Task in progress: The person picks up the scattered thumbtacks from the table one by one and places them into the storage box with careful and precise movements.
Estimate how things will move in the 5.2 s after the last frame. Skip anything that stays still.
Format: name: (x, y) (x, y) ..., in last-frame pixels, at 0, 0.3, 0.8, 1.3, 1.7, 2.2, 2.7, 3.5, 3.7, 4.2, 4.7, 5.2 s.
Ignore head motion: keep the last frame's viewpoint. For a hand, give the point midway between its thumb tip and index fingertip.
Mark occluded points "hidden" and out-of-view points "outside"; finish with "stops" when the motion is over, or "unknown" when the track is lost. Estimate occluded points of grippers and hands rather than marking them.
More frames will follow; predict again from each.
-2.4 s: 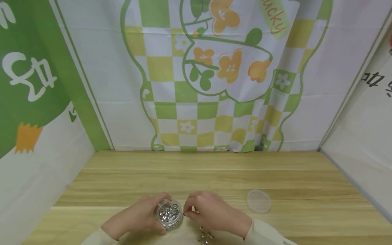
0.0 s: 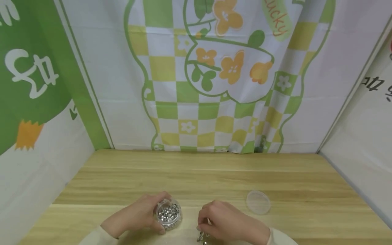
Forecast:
silver thumbtack: (198, 229) (170, 212) hidden hidden hidden hidden hidden hidden hidden hidden hidden hidden
silver thumbtack: hidden (200, 228) (200, 228) (200, 228) (199, 229) (198, 230) (198, 230) (184, 215) (167, 212) hidden hidden hidden
right hand: (192, 226) (167, 213) (157, 207) (168, 212) (190, 222) (192, 227) (193, 228) (179, 215) (165, 213) (156, 211) (190, 227) (198, 234)

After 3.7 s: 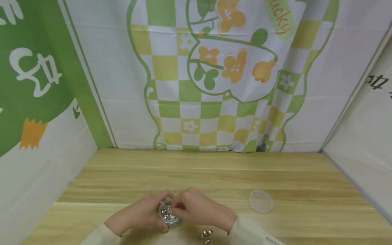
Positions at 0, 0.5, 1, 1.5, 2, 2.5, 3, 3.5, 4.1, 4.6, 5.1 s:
silver thumbtack: (211, 232) (211, 232) (208, 232) (206, 232) (198, 222) (169, 203) hidden hidden hidden hidden hidden
silver thumbtack: (206, 233) (206, 233) (206, 233) (206, 233) (206, 233) (206, 233) (206, 233) (206, 233) (200, 229) (199, 227) (167, 203)
right hand: (168, 211) (159, 209) (193, 225) (201, 232) (194, 222) (164, 205) (163, 207) (189, 220) (195, 230) (194, 226) (165, 205)

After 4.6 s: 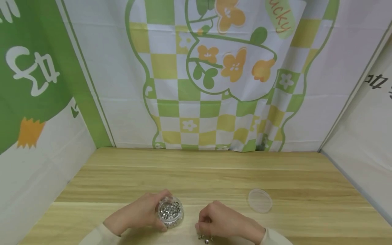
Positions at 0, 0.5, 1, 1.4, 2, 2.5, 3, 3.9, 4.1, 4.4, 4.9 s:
silver thumbtack: (197, 227) (165, 202) hidden hidden hidden hidden hidden hidden hidden hidden hidden
silver thumbtack: (211, 240) (211, 240) (211, 240) (209, 238) (206, 235) (204, 233) (168, 205) hidden hidden hidden hidden
right hand: (193, 226) (164, 205) (159, 205) (178, 220) (199, 235) (196, 231) (166, 206) (169, 207) (179, 214) (190, 227) (191, 235)

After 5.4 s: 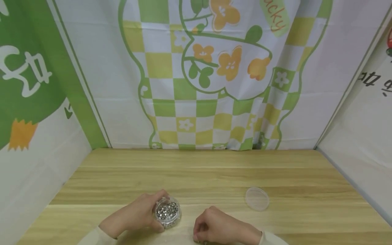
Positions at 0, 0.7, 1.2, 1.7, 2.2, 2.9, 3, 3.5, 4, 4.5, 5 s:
silver thumbtack: (195, 238) (167, 203) hidden hidden hidden hidden hidden hidden hidden hidden hidden
silver thumbtack: (205, 242) (205, 242) (205, 242) (205, 242) (197, 231) (186, 217) (178, 209) (168, 199) hidden hidden hidden
silver thumbtack: (197, 239) (197, 239) (197, 239) (197, 239) (197, 239) (197, 239) (197, 239) (197, 239) (197, 239) (195, 239) (190, 228)
right hand: (189, 236) (162, 204) (162, 204) (193, 222) (203, 242) (183, 214) (176, 208) (166, 199) (178, 220) (190, 238) (187, 229)

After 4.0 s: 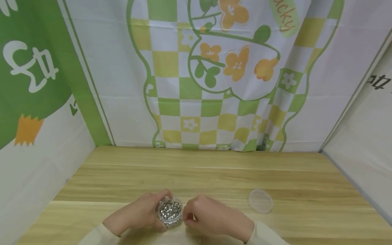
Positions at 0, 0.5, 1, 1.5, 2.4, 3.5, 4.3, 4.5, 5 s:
clear round thumbtack box: (170, 212) (170, 211) (171, 212) (171, 213) (215, 221) (221, 220) stops
translucent round plastic lid: (261, 201) (261, 201) (261, 201) (261, 201) (262, 200) (224, 217) stops
silver thumbtack: (200, 241) (199, 240) (194, 228) (169, 206) hidden hidden hidden hidden hidden
left hand: (165, 213) (165, 213) (165, 213) (167, 214) (210, 219) (217, 220) stops
right hand: (181, 220) (194, 239) (190, 229) (167, 206) (249, 194) (215, 213) (213, 219) stops

